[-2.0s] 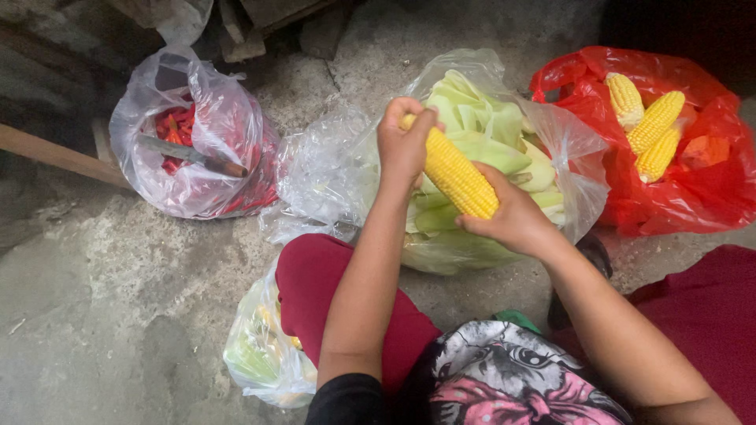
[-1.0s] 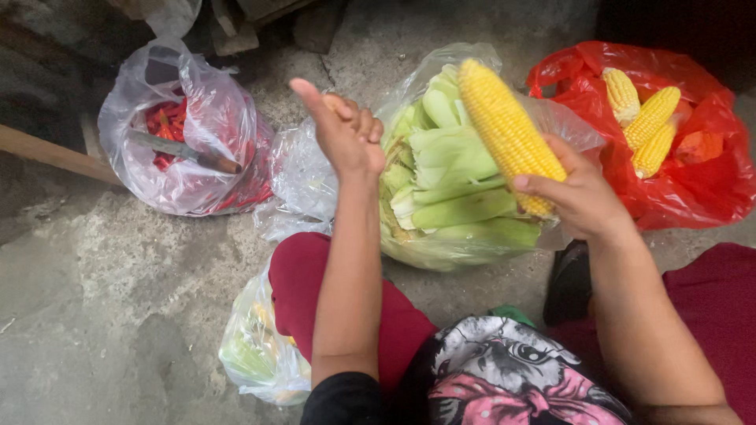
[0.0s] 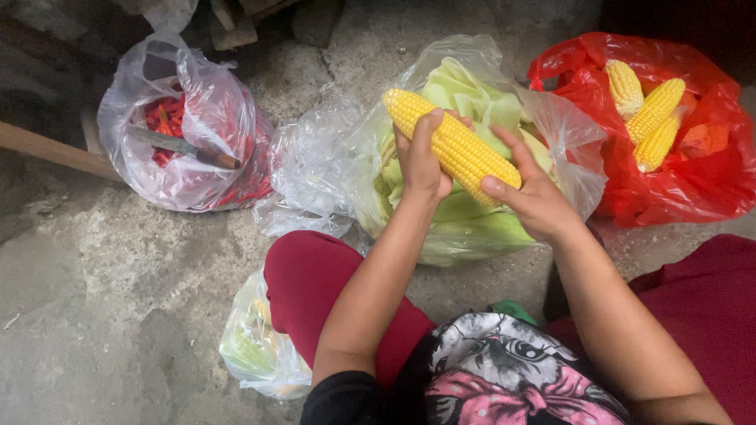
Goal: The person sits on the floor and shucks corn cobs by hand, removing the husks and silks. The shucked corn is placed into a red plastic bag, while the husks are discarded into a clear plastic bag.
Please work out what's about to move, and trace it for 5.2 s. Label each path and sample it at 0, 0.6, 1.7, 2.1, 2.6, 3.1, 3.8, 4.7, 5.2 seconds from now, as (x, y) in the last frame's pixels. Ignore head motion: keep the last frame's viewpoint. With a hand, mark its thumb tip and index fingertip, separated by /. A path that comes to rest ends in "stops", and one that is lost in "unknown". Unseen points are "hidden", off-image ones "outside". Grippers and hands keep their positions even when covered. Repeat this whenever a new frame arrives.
shucked yellow corn cob: (454, 144) (455, 135) outside (722, 77) (683, 82) (635, 111) stops
left hand: (434, 112)/(425, 105) (427, 93)/(434, 86) (458, 122)/(437, 71) (620, 109)/(636, 25) (558, 123)/(552, 128) (566, 95)/(560, 105) (129, 208)/(71, 197) (308, 269)/(287, 266) (312, 278)/(287, 278)
right hand: (480, 183)/(491, 131) (466, 190)/(482, 149) (685, 94)/outside (644, 109)/(709, 81) (606, 124)/(660, 90) (604, 161)/(615, 155) (583, 162)/(603, 128) unknown

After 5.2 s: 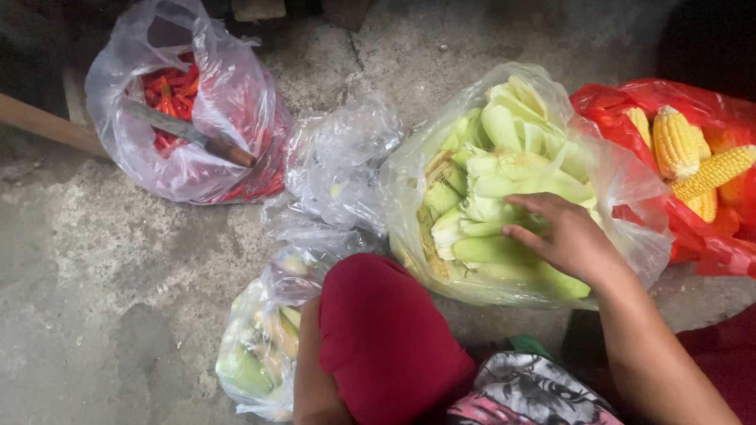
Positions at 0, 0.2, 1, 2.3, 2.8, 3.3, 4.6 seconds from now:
partly husked corn cob with exposed kernels: hidden hidden hidden (512, 211) (510, 209) (493, 215) (501, 202)
corn cob in green husk: hidden hidden hidden (544, 269) (528, 252) (505, 262) (478, 226)
clear plastic corn wrapper: hidden hidden hidden (497, 202) (499, 188) (484, 195) (459, 191)
right hand: (519, 221)/(522, 192) (556, 186)/(569, 157) (551, 182)/(560, 155) (542, 163)/(553, 174) (553, 150)/(545, 157) (526, 215)/(537, 179) (487, 201)/(529, 146)

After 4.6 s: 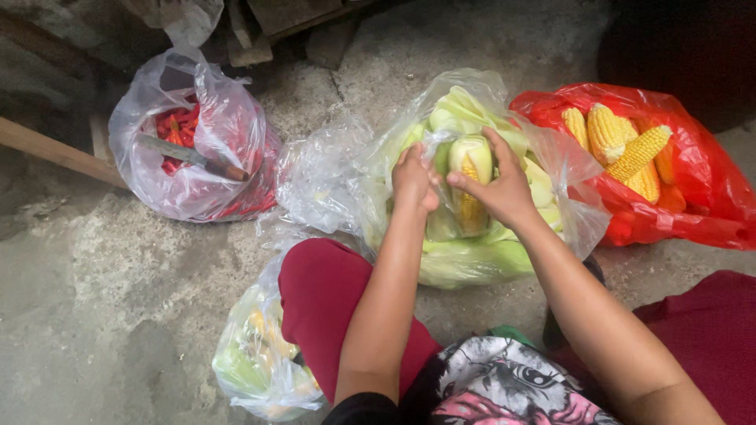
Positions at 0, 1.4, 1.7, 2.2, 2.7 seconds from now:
partly husked corn cob with exposed kernels: (470, 183) (492, 205) (488, 208) (482, 213) (546, 156)
corn cob in green husk: (441, 195) (476, 179) (474, 186) (479, 195) (479, 195)
clear plastic corn wrapper: (439, 183) (377, 157) (319, 144) (328, 164) (328, 164)
left hand: (417, 144)/(427, 143) (353, 117)/(363, 111) (258, 130)/(280, 114) (281, 145)/(235, 153) (465, 197)/(456, 178)
right hand: (454, 179)/(487, 129) (542, 168)/(545, 168) (536, 164)/(538, 163) (521, 167)/(536, 167) (608, 140)/(585, 133)

